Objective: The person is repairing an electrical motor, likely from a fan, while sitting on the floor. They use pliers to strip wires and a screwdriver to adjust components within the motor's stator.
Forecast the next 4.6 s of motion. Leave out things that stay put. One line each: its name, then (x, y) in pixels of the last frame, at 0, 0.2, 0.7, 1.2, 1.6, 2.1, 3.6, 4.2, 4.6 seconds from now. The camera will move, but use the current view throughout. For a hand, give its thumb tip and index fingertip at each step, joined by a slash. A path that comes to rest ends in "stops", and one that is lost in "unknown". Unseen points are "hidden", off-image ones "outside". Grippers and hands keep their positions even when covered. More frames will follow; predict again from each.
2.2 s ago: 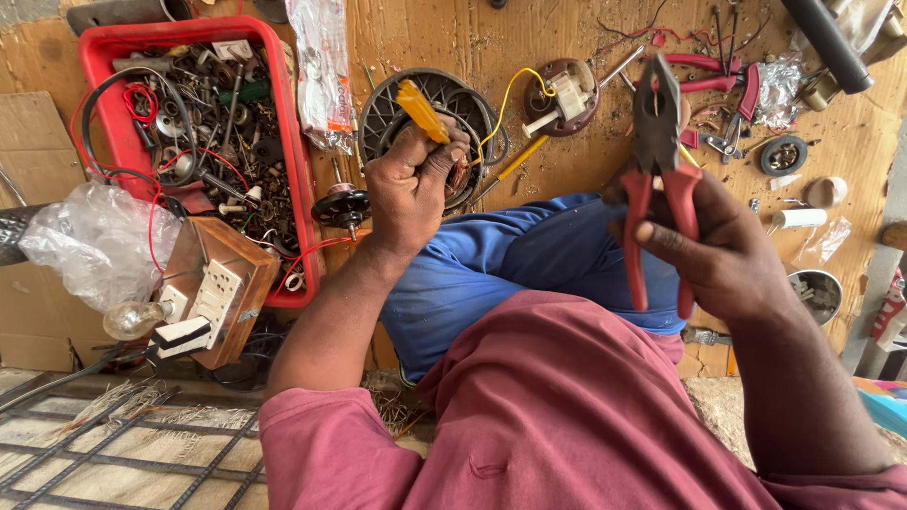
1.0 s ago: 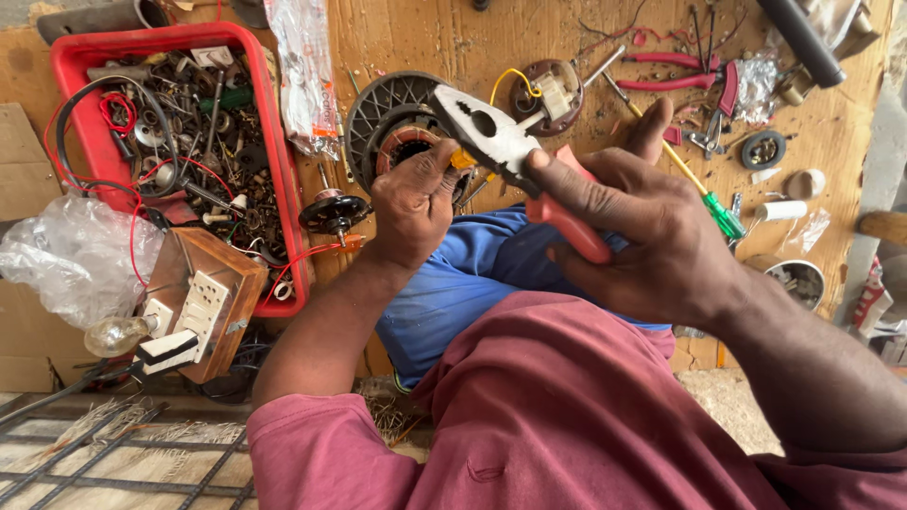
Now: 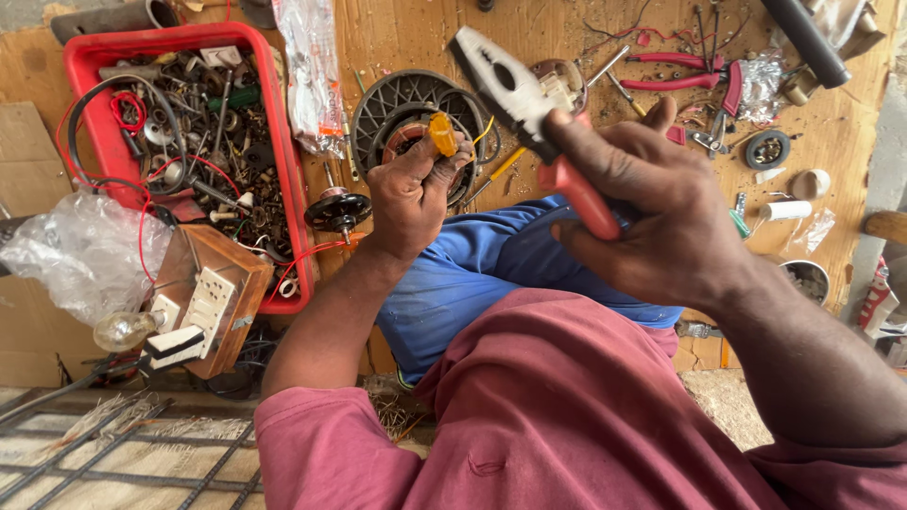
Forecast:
red-handled combination pliers: (546, 142) (503, 158) (468, 146) (524, 132) (532, 119) (513, 124) (481, 155) (478, 116) (467, 131)
left hand: (461, 156)/(459, 136) (451, 164)/(446, 157) (437, 164)/(432, 158) (439, 169)/(434, 162) (462, 153)/(458, 133) (460, 157)/(459, 141) (452, 154)/(453, 149) stops
right hand: (568, 231)/(553, 115) (549, 266)/(518, 169) (527, 234)/(468, 161) (551, 225)/(519, 143) (575, 207)/(549, 112) (551, 212)/(519, 131) (534, 210)/(473, 154) (527, 191)/(481, 115) (519, 195)/(461, 130)

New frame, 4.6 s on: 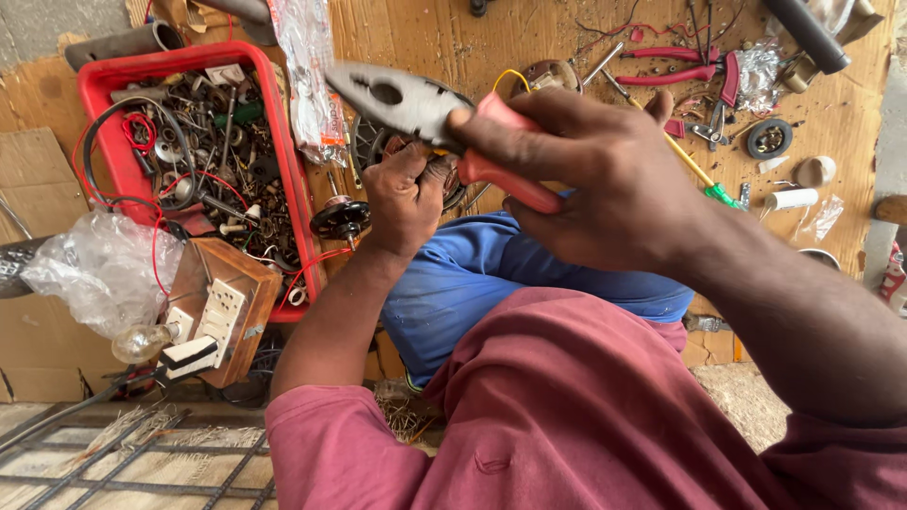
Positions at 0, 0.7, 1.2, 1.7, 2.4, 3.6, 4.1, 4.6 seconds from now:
red-handled combination pliers: (456, 130) (454, 131) (452, 136) (451, 139) (478, 136) (694, 276) stops
short yellow-handled screwdriver: (441, 150) (439, 149) hidden hidden (436, 149) (372, 128) (376, 114) (380, 117)
thin yellow wire: (506, 74) (506, 74) (506, 74) (506, 74) (506, 74) hidden (584, 128) (464, 172)
left hand: (450, 153)/(449, 144) (447, 151)/(447, 144) (447, 152)/(448, 145) (446, 153)/(446, 153) (447, 149)/(448, 136) (406, 155)/(364, 131) (422, 142)/(360, 103) (423, 145)/(375, 106)
right hand: (512, 192)/(449, 130) (517, 187)/(448, 125) (512, 186)/(449, 128) (510, 190)/(435, 131) (539, 218)/(486, 139) (473, 179)/(436, 173) (474, 168)/(469, 155) (480, 185)/(474, 175)

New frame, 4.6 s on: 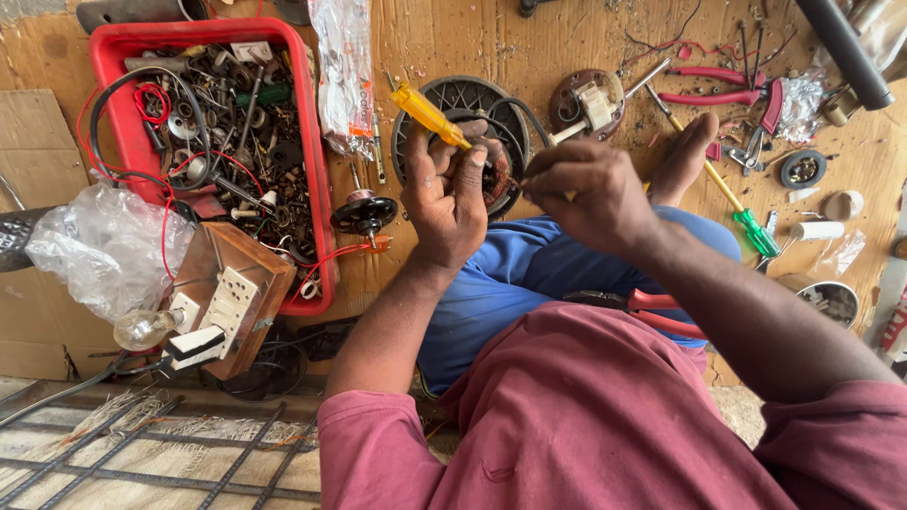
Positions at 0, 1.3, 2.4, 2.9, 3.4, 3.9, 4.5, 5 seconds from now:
red-handled combination pliers: (635, 306) (635, 306) (635, 306) (635, 306) (635, 306) (635, 306) (635, 306) (615, 303)
short yellow-handled screwdriver: (434, 119) (599, 276) (556, 219) (548, 192) (531, 184) hidden hidden hidden
thin yellow wire: (516, 184) (544, 228) stops
left hand: (474, 152)/(431, 107) (558, 281)/(581, 274) (510, 174)/(458, 103) (506, 184)/(435, 95) (512, 184)/(449, 106) (504, 177)/(451, 105) (528, 134)/(491, 79) unknown
right hand: (528, 198)/(523, 187) (588, 306)/(585, 221) (552, 233)/(542, 204) (557, 214)/(553, 183) (544, 214)/(534, 188) (537, 202)/(528, 180) (579, 207)/(587, 145) (636, 336)/(665, 334)

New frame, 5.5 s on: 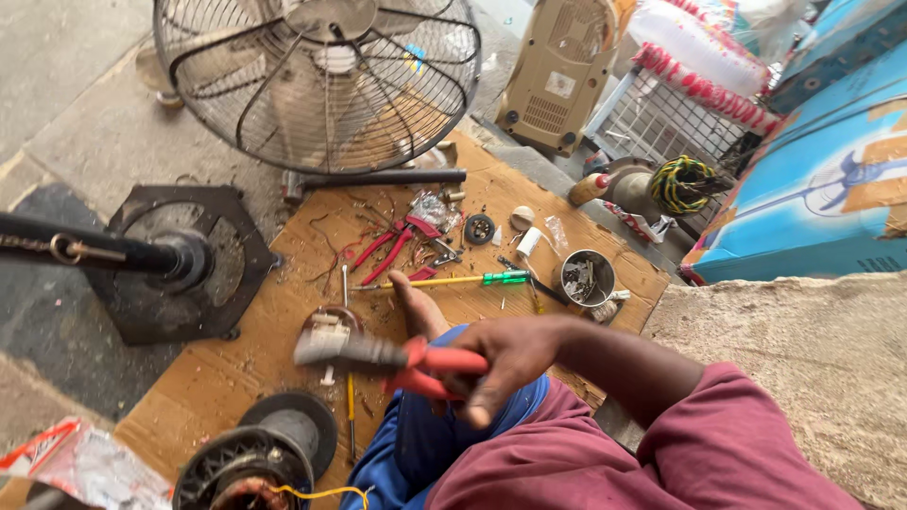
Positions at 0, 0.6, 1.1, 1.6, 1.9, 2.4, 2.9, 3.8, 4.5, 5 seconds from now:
red-handled combination pliers: (401, 364) (419, 354) (439, 339) (438, 349) (432, 357) (364, 389) outside outside outside outside
short yellow-handled screwdriver: hidden outside (188, 477) (217, 477) (215, 483) (246, 492) hidden hidden hidden hidden
right hand: (470, 416)/(458, 402) (462, 408)/(446, 395) (477, 397)/(479, 380) (478, 404)/(468, 371) (472, 404)/(446, 336) (423, 449)/(360, 374) outside outside outside (282, 501)/outside

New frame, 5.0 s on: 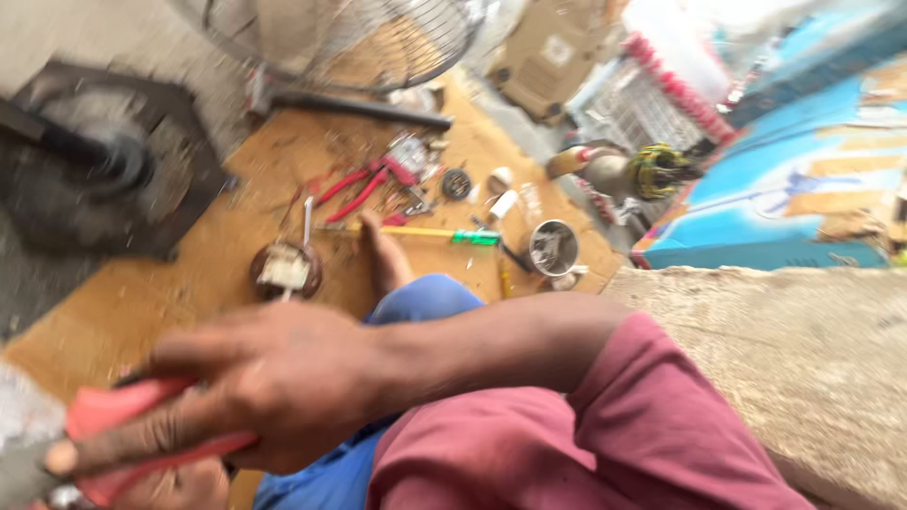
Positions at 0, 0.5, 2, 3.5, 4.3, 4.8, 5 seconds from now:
red-handled combination pliers: (85, 450) (101, 418) (236, 334) (435, 350) (486, 336) stops
short yellow-handled screwdriver: hidden hidden (170, 372) (134, 422) (246, 404) (300, 395) (295, 399)
fan motor with copper stator: (195, 441) (195, 441) (195, 441) (195, 441) (195, 441) (176, 434) (175, 435)
left hand: (199, 399)/(196, 401) (195, 399)/(197, 385) (201, 391)/(177, 377) (183, 423)/(183, 397) (282, 475)/(289, 448) (253, 431)/(177, 402) (256, 428)/(175, 403)
right hand: (238, 426)/(83, 464) (255, 425)/(109, 432) (322, 363)/(205, 359) (478, 370)/(454, 352) (325, 458)/(305, 443) (299, 422)/(278, 403) (292, 422)/(270, 401)

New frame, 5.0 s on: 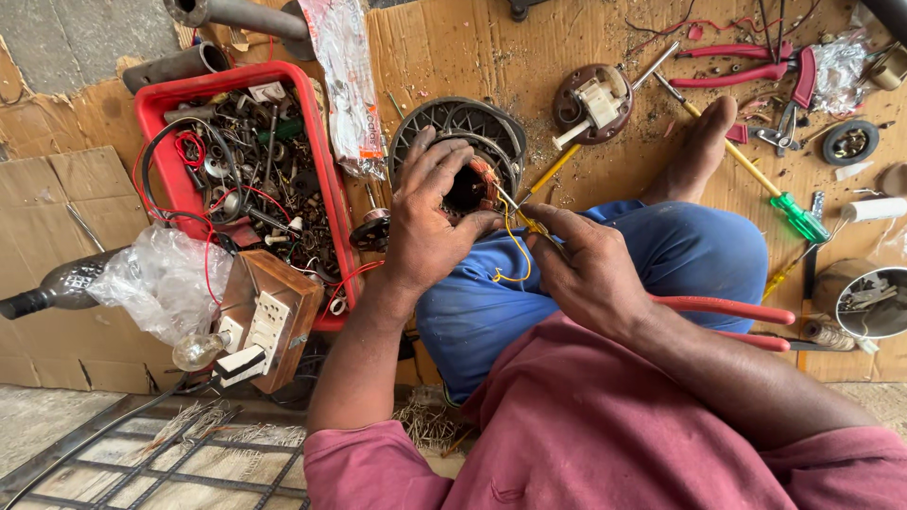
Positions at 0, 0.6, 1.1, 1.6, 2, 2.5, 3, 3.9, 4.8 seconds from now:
short yellow-handled screwdriver: (527, 221) (517, 214) (516, 204) (867, 140) (483, 211) (576, 196) (651, 184) stops
fan motor with copper stator: (462, 176) (465, 168) (462, 172) outside (452, 169) (445, 172) (473, 166) (460, 173) (456, 171)
left hand: (497, 219)/(469, 150) (494, 195)/(467, 142) (499, 198)/(475, 153) outside (481, 176)/(470, 146) (466, 199)/(461, 175) (510, 212)/(452, 134) (499, 207)/(445, 130) (493, 204)/(444, 131)
right hand: (532, 240)/(526, 208) (511, 225)/(513, 194) (516, 209)/(512, 185) outside (489, 221)/(487, 192) (621, 150)/(608, 119) (476, 211)/(472, 144) (502, 176)/(495, 159) (500, 173)/(499, 159)

